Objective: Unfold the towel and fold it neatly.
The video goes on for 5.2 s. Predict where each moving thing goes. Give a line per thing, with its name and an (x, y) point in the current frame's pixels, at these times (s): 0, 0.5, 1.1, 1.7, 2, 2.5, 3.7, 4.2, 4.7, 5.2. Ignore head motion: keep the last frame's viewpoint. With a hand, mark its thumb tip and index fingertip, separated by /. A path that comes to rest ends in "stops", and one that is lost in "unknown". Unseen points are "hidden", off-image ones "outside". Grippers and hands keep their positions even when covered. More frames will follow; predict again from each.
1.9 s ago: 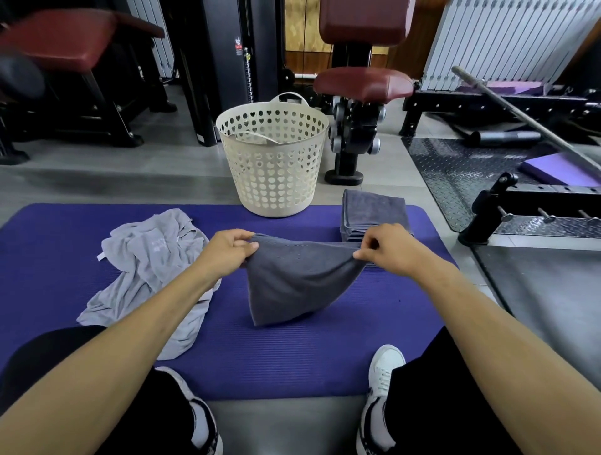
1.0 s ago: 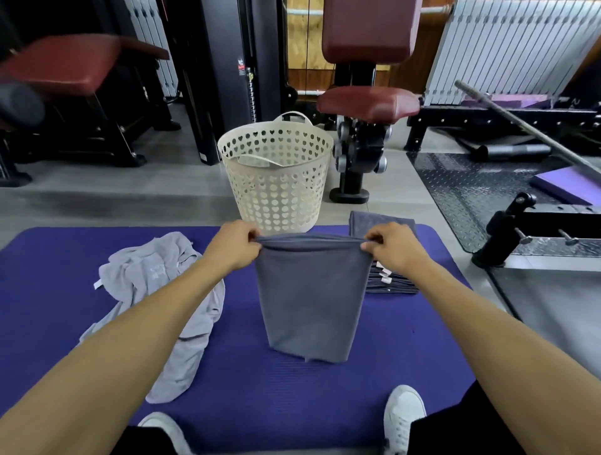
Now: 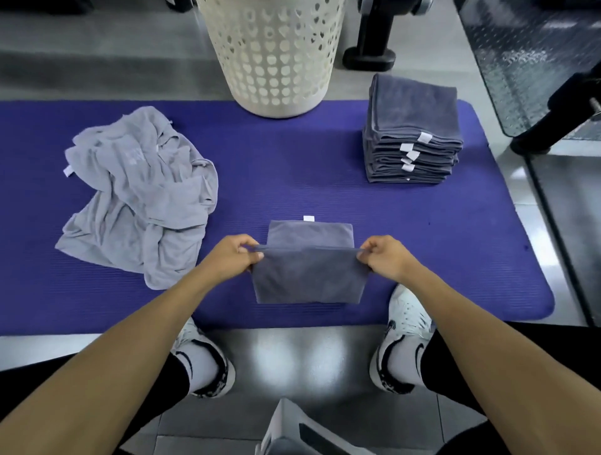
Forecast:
dark gray towel: (310, 267) (310, 258) (310, 256) (309, 258) (310, 258) (316, 242) (445, 68) (421, 105) (430, 103) (408, 109)
left hand: (259, 257)/(259, 256) (274, 225)/(272, 224) (274, 220)/(275, 220) (290, 228)/(279, 223) (289, 233)/(277, 226) (293, 221)/(289, 217) (404, 65)/(416, 55) (380, 149)/(389, 125) (423, 106)/(422, 85) (408, 118)/(396, 93)
right hand: (359, 255)/(362, 261) (348, 225)/(348, 227) (349, 222)/(349, 225) (338, 229)/(347, 226) (338, 230)/(347, 232) (349, 220)/(346, 221) (491, 74)/(485, 67) (441, 166)/(444, 134) (437, 161)/(428, 134) (422, 111)/(428, 94)

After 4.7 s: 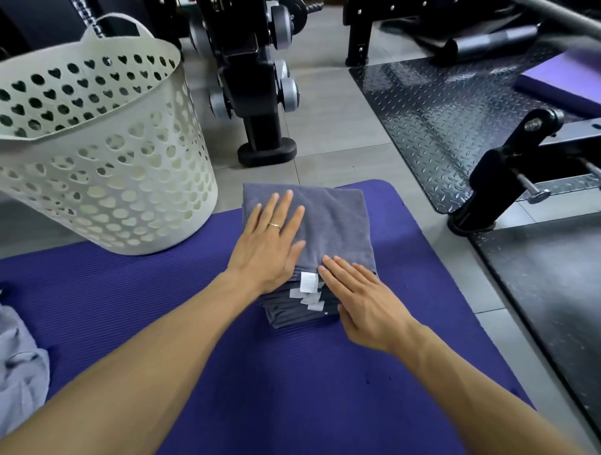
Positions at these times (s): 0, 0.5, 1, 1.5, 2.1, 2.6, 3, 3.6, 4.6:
dark gray towel: (315, 225) (294, 230) (304, 229) (312, 216) stops
light gray towel: (19, 366) (19, 366) (19, 366) (19, 366) (19, 366) outside outside outside outside
left hand: (299, 239)/(295, 207) (290, 250)/(272, 215) (304, 246)/(279, 214) (134, 341)/(145, 334) outside outside outside unknown
right hand: (344, 308)/(322, 269) (308, 235)/(315, 207) (319, 233)/(332, 209) (198, 304)/(190, 297) outside outside outside outside outside

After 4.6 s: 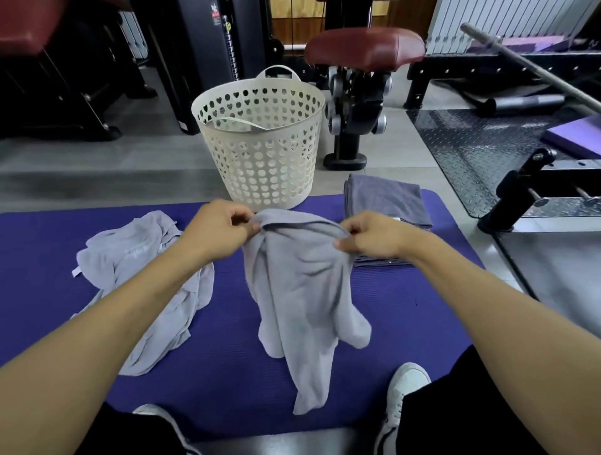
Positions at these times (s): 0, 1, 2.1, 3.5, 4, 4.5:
left hand: (257, 226)/(256, 234) (290, 274)/(290, 248) (306, 238)/(302, 240) (294, 226)/(281, 223) (243, 205)/(233, 213) (301, 249)/(281, 230)
right hand: (334, 246)/(341, 254) (306, 258)/(316, 262) (307, 239)/(312, 237) (290, 223)/(294, 225) (323, 271)/(331, 272) (297, 242)/(292, 250)

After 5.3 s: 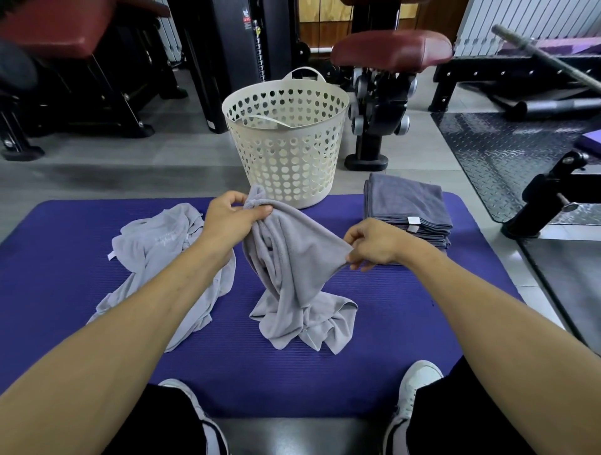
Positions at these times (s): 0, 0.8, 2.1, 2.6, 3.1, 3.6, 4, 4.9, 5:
light gray towel: (296, 267) (303, 273) (306, 230) outside outside (281, 13) outside (277, 150) (278, 195)
left hand: (271, 207)/(258, 204) (296, 212)/(288, 206) (213, 102)/(214, 108) unknown
right hand: (350, 259)/(347, 257) (326, 212)/(323, 215) (396, 88)/(385, 100) unknown

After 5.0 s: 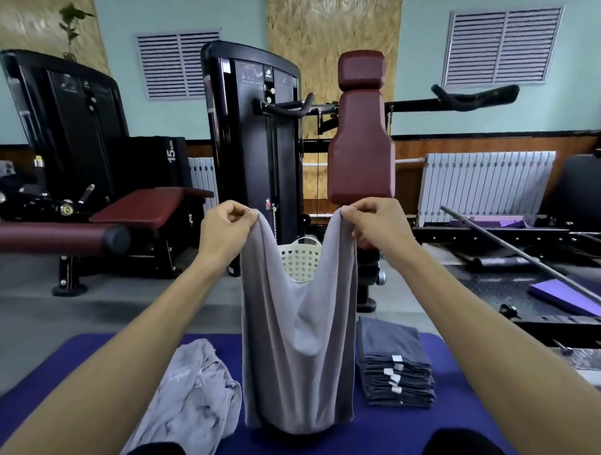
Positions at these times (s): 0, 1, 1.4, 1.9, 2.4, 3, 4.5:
light gray towel: (299, 338) (299, 435) (300, 451) (299, 451) (298, 443) (299, 447) (296, 451)
left hand: (253, 211)/(255, 215) (263, 398)/(260, 399) (259, 418)/(259, 416) (261, 400)/(261, 401) (267, 395)/(259, 395) (249, 397)/(248, 392) (250, 397)/(249, 396)
right hand: (342, 207)/(341, 215) (304, 390)/(308, 394) (292, 399)/(292, 403) (283, 402)/(283, 405) (284, 395)/(285, 398) (282, 396)/(282, 399) (279, 404)/(279, 406)

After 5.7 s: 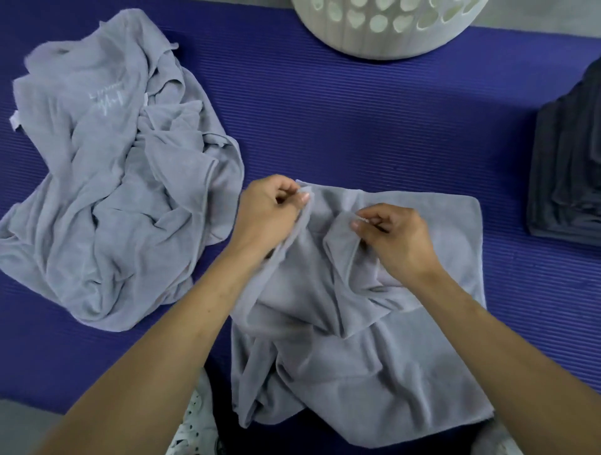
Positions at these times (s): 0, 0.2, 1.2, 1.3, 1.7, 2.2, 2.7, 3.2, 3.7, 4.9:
light gray towel: (359, 310) (378, 316) (392, 321) (392, 321) (392, 326) outside hidden hidden hidden outside
left hand: (302, 192)/(301, 196) (375, 203)/(373, 208) (411, 217)/(411, 219) (412, 217)/(411, 219) (402, 217)/(402, 220) (404, 207)/(393, 234) unknown
right hand: (355, 219)/(353, 224) (431, 217)/(428, 219) (461, 201)/(473, 197) (460, 203)/(477, 200) (464, 213)/(473, 219) outside unknown

